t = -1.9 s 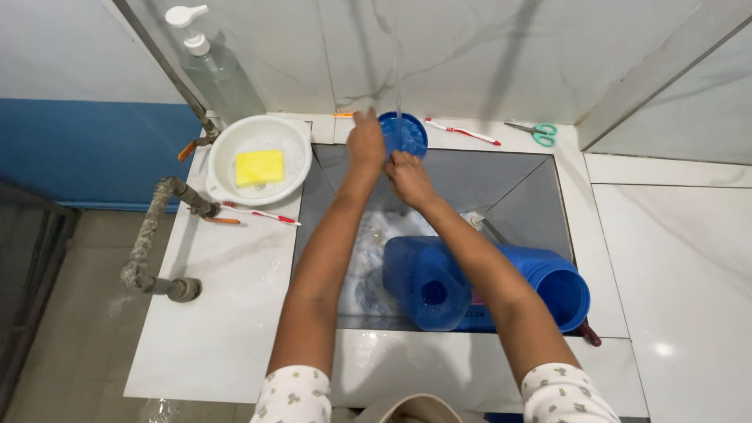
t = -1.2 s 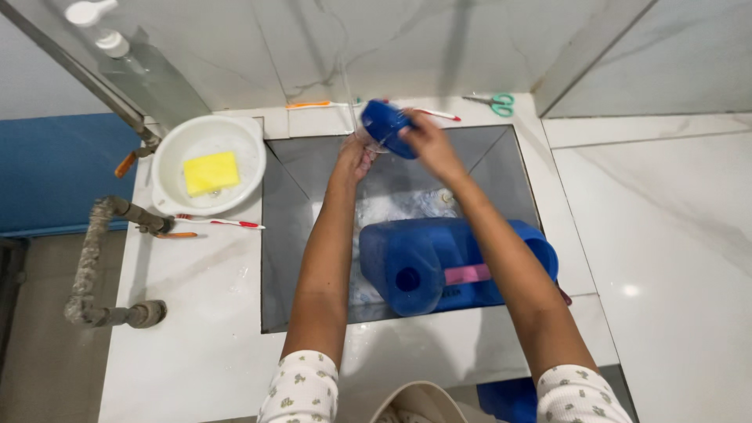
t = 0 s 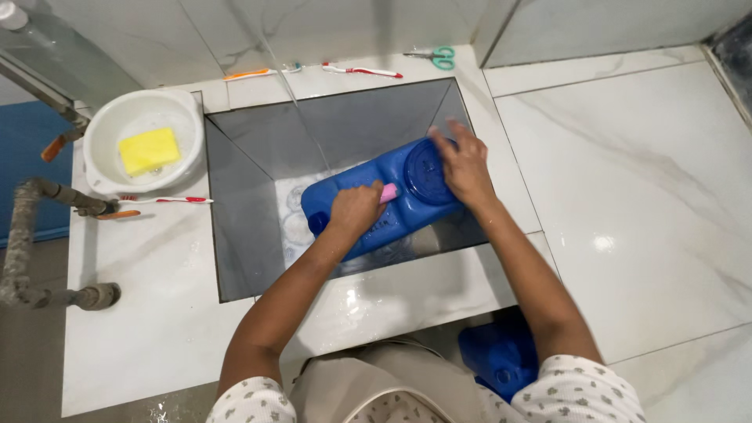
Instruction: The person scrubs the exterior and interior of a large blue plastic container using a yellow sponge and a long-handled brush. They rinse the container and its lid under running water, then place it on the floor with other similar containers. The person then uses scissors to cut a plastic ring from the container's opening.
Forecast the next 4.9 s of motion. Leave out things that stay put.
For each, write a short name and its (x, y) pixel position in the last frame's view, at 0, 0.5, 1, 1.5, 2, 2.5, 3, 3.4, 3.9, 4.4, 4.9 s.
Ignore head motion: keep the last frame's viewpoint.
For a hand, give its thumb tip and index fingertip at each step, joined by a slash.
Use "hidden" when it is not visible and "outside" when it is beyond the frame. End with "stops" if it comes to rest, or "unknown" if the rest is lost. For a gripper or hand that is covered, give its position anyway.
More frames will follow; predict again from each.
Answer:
blue container with pink handle and black lettering: (382, 202) (382, 198) (383, 198) (381, 197) (340, 198) (310, 185) (329, 173) (309, 198) (175, 240) outside outside
large dark blue round lid: (431, 172) (409, 164) (404, 156) (393, 155) (297, 139) (197, 129) (280, 98) (214, 151) outside outside outside
left hand: (386, 198)/(376, 191) (384, 188)/(377, 183) (382, 188)/(375, 181) (381, 178)/(377, 178) (327, 191)/(315, 190) (269, 180)/(258, 184) (315, 146)/(293, 134) (280, 206)/(270, 197) (86, 304)/(73, 276) outside outside
right hand: (440, 160)/(434, 135) (420, 166)/(437, 130) (404, 169)/(405, 135) (389, 147)/(400, 116) (321, 104)/(322, 92) (269, 70)/(269, 80) (269, 67)/(266, 72) (272, 66)/(275, 75) (298, 49)/(301, 57) (125, 194)/(126, 193) (67, 338)/(95, 328)

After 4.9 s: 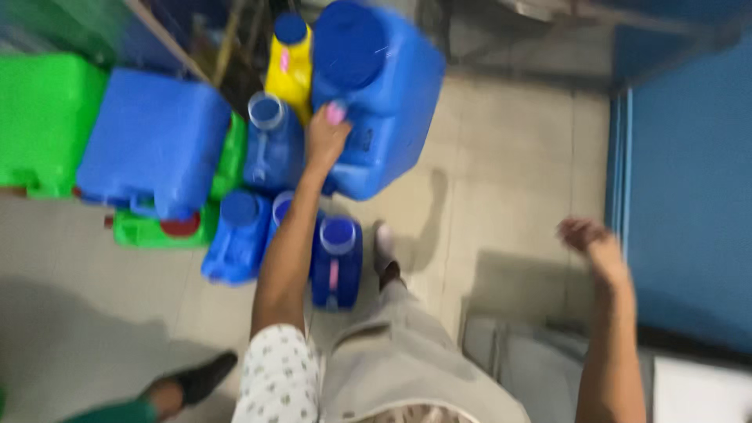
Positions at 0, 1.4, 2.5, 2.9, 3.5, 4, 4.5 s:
blue container with pink handle and black lettering: (374, 103) (350, 84) stops
large dark blue round lid: (349, 42) hidden hidden hidden (34, 219) stops
blue container with white-sealed lid: (282, 223) (314, 247) (430, 200) (509, 244) stops
dark blue container with pink handle: (337, 261) (337, 261) (473, 214) (483, 222) (493, 255) stops
blue container with plain blue lid: (236, 237) (236, 237) (236, 237) (263, 199) (306, 248) (466, 203) (466, 203)
blue container with yellow band on handle: (274, 147) (274, 147) (274, 147) (274, 147) (274, 147) (274, 147) (247, 283)
large blue round lid: (266, 112) (266, 112) (266, 112) (266, 112) (266, 112) (266, 112) (254, 233)
small blue spout cap: (259, 179) (259, 179) (259, 179) (259, 179) (259, 179) (259, 179) (263, 328)
left hand: (347, 126)/(341, 114) (304, 249)/(288, 237) (401, 234)/(399, 214) (216, 268)/(190, 262) (310, 275)/(291, 269) (196, 342)/(156, 346) (246, 293)/(227, 290)
right hand: (586, 225)/(570, 230) (390, 257)/(390, 261) (476, 231)/(486, 231) (482, 237)/(504, 236) (385, 271)/(387, 253) (403, 288)/(405, 264) (458, 300)/(464, 280)

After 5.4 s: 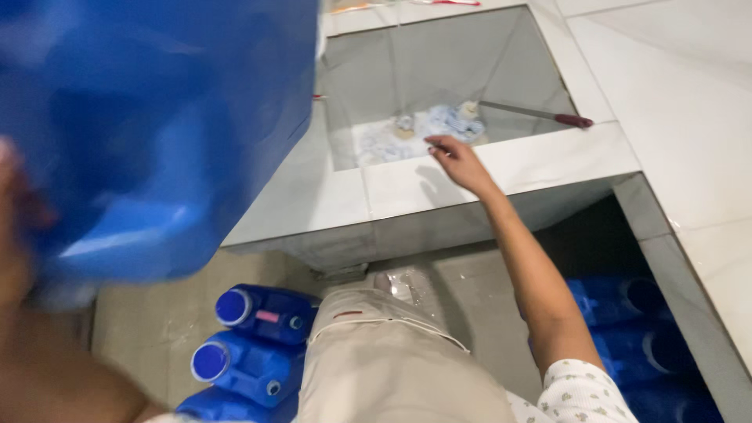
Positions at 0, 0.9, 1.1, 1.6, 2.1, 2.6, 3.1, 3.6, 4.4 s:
blue container with yellow band on handle: (153, 129) (502, 143) (499, 134) (483, 155) (486, 155) (488, 165) (498, 166) stops
small blue spout cap: hidden (441, 154) (438, 152) (429, 148) (434, 141) (437, 143) (377, 132) (365, 128) hidden
scissors with mint green handles: hidden (529, 48) (529, 48) (525, 61) (538, 56) (485, 75) (414, 122) (386, 118) (397, 102)
small clear plastic cap seal: hidden hidden hidden hidden (434, 146) (435, 149) (375, 139) (364, 138) hidden
left hand: (88, 175)/(32, 149) (505, 162)/(495, 154) (467, 149)/(467, 132) (437, 155)/(428, 150) (443, 146)/(424, 152) (447, 148)/(427, 155) (383, 140)/(379, 138) (369, 144)/(368, 139) (385, 154)/(386, 147)
right hand: (432, 152)/(427, 142) (529, 68)/(528, 58) (511, 77)/(510, 69) (533, 78)/(535, 74) (540, 80)/(547, 73) (474, 115)/(470, 113) (410, 148)/(406, 168) (390, 144)/(387, 168) (393, 144)/(395, 130)

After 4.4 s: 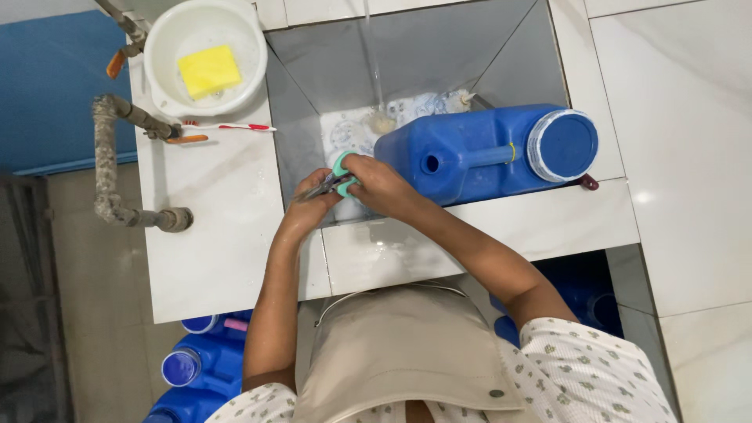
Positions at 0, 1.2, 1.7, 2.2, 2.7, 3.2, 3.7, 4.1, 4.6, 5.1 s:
blue container with yellow band on handle: (482, 153) (482, 153) (482, 153) (446, 160) (359, 172) (365, 183) stops
large blue round lid: (564, 146) (564, 146) (564, 146) (513, 152) (413, 164) (357, 164) (354, 138) (380, 137) (381, 128) (393, 118)
small blue spout cap: hidden (341, 155) (333, 142) (240, 171) (233, 170) stops
scissors with mint green handles: (334, 180) (386, 92) (417, 53) (541, 112) (437, 150) (338, 109) (395, 157) (409, 152) (400, 90) (405, 85)
large white printed plastic seal ring: (562, 146) (562, 146) (562, 146) (510, 153) (412, 162) (357, 164) (345, 115) (371, 117) (375, 96) (388, 83)
left hand: (343, 193)/(341, 180) (359, 165)/(345, 158) (325, 131)/(321, 134) (249, 158)/(222, 164) (389, 145)/(392, 135) (334, 174)/(316, 161) (338, 121)/(327, 96) (361, 121)/(354, 102) (383, 106)/(374, 87) (384, 97)/(371, 79)
right hand: (348, 189)/(347, 172) (372, 112)/(376, 105) (417, 60)/(425, 46) (526, 121)/(530, 112) (422, 153)/(429, 135) (326, 113)/(321, 117) (396, 155)/(392, 182) (408, 148)/(405, 183) (399, 103)/(398, 78) (404, 93)/(405, 77)

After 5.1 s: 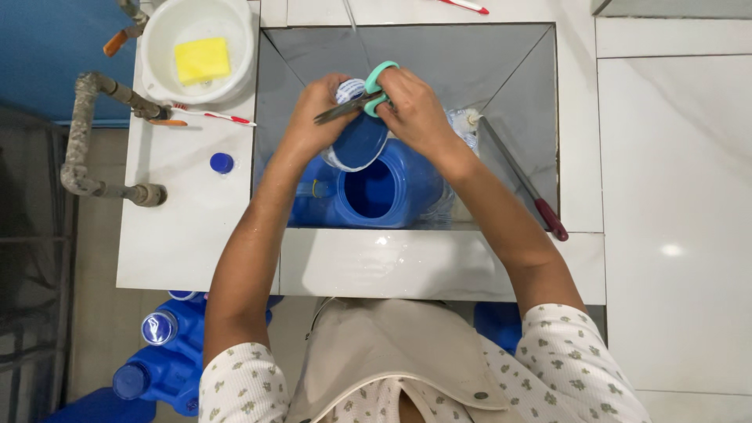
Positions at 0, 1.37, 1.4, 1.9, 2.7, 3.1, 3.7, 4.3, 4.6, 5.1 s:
large blue round lid: (356, 129) (240, 18) (236, 17) (332, 34) (313, 50) (306, 29) (297, 31) (288, 21) (299, 20) (321, 48)
scissors with mint green handles: (364, 100) outside outside outside outside (385, 61) (365, 66) (367, 42) (370, 75) (373, 61)
left hand: (361, 105)/(353, 83) (242, 59)/(222, 45) (240, 59)/(220, 45) (321, 28)/(327, 35) (299, 67)/(299, 49) (301, 62)/(292, 32) (292, 75)/(288, 20) (280, 56)/(278, 25) (317, 58)/(311, 40) (318, 93)/(325, 54)
right hand: (380, 104)/(380, 89) (430, 3)/outside outside outside (433, 6)/outside (380, 56)/(374, 55) (380, 82)/(381, 74) (366, 62)/(363, 46) (362, 63)/(353, 58) (359, 46)/(350, 48)

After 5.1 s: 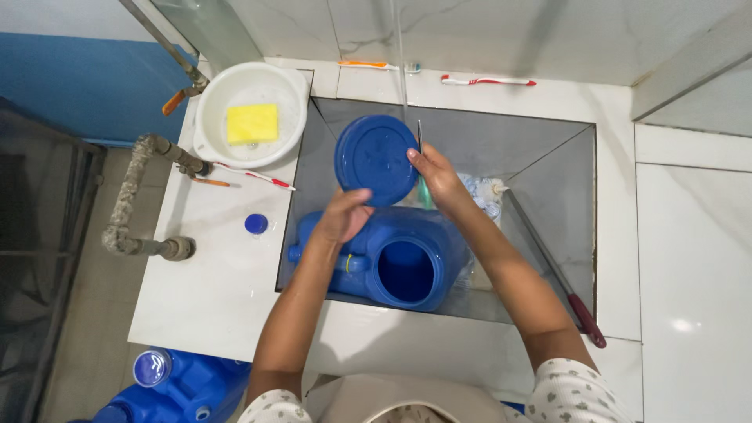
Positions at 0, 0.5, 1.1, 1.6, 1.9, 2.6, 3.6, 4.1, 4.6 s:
large blue round lid: (377, 160) (361, 149) (357, 151) (350, 146) (351, 152) (384, 146) (352, 141) (354, 161) (418, 117)
scissors with mint green handles: (422, 170) (418, 185) (406, 188) (394, 192) (383, 210) (429, 192) (434, 102) (435, 69) (464, 61)
left hand: (367, 193)/(374, 156) (342, 179)/(353, 144) (354, 194)/(350, 149) (327, 184)/(346, 148) (343, 197)/(363, 174) (385, 191)/(373, 163) (351, 188)/(345, 146) (323, 151)/(354, 151) (404, 96)/(410, 97)
right hand: (407, 152)/(397, 149) (415, 187)/(425, 190) (401, 195)/(407, 197) (389, 205)/(394, 207) (392, 213)/(389, 208) (412, 168)/(404, 171) (387, 192)/(396, 200) (444, 75)/(432, 55) (397, 67)/(390, 78)

